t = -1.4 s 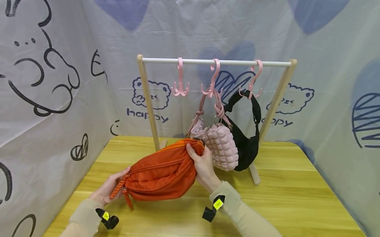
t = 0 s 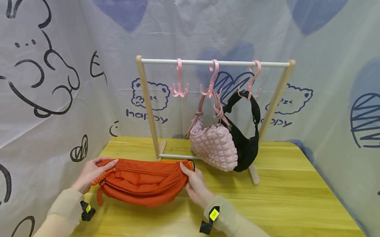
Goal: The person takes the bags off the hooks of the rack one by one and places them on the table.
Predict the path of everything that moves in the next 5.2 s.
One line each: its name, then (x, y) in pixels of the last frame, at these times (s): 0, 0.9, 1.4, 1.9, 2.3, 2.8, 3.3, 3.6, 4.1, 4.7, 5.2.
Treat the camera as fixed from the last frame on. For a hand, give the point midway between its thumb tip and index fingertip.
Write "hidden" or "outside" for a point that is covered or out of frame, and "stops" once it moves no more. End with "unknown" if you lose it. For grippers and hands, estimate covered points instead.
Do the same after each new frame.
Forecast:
orange waist bag: (144, 181) (142, 190) (142, 190) (142, 191) (141, 192) (137, 192) (134, 190) (133, 190) (131, 189) stops
left hand: (118, 158) (115, 167) (117, 163) (142, 180) (143, 186) (138, 188) (135, 186) (134, 185) (138, 176) (151, 151) (161, 143)
right hand: (179, 160) (176, 172) (173, 172) (165, 184) (164, 188) (160, 189) (156, 187) (155, 185) (158, 177) (172, 161) (191, 144)

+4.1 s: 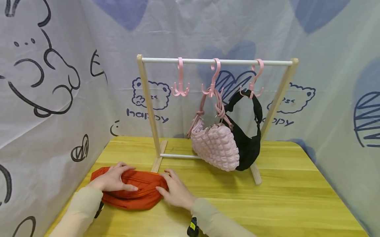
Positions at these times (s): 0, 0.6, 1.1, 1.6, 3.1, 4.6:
pink quilted handbag: (216, 146) (216, 146) (216, 146) (216, 143) (211, 146) (205, 148)
left hand: (139, 176) (151, 151) (162, 143) (176, 142) (200, 143) (197, 140)
right hand: (159, 177) (173, 161) (192, 143) (217, 134) (219, 143) (209, 149)

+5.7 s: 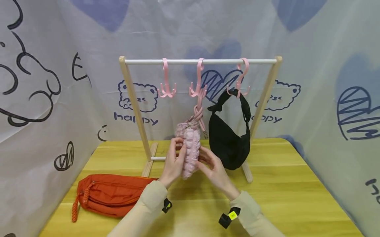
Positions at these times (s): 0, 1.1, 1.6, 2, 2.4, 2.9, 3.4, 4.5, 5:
pink quilted handbag: (190, 149) (189, 140) (190, 141) (189, 144) (189, 147) (188, 151) (189, 158) (192, 162) (191, 158)
left hand: (184, 141) (183, 140) (179, 140) (175, 138) (171, 138) (167, 138) (167, 136) (172, 138) (173, 137)
right hand: (195, 152) (197, 148) (198, 151) (201, 148) (206, 138) (210, 125) (209, 108) (199, 99) (201, 100)

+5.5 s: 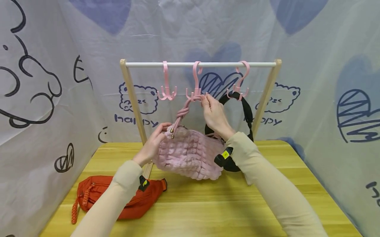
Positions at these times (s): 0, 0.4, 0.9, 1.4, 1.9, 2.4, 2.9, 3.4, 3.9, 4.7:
pink quilted handbag: (188, 154) (189, 153) (191, 154) (192, 155) (190, 156) (189, 154) (188, 153) (187, 149) stops
left hand: (170, 128) (174, 115) (183, 102) (189, 102) (193, 98) (193, 96) (189, 98) (191, 97) (192, 94) (193, 97)

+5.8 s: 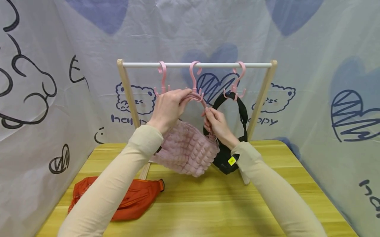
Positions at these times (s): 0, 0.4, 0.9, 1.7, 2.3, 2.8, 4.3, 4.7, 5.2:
pink quilted handbag: (186, 149) (187, 150) (188, 150) (188, 147) (190, 145) (190, 144) (188, 156) (187, 160) (189, 163)
left hand: (192, 97) (191, 97) (189, 97) (189, 96) (188, 95) (188, 96) (185, 98) (186, 104) (189, 106)
right hand: (202, 113) (204, 111) (204, 109) (206, 99) (205, 92) (204, 92) (203, 114) (202, 122) (203, 131)

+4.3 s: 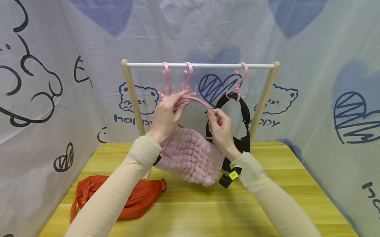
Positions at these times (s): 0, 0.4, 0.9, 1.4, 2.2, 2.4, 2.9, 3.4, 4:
pink quilted handbag: (190, 155) (189, 160) (191, 163) (192, 163) (192, 165) (192, 166) (193, 168) (195, 170) (201, 172)
left hand: (187, 98) (189, 104) (191, 106) (192, 107) (189, 106) (187, 107) (182, 111) (181, 124) (183, 130)
right hand: (205, 114) (204, 122) (206, 132) (208, 143) (207, 151) (209, 151) (216, 149) (217, 147) (218, 146)

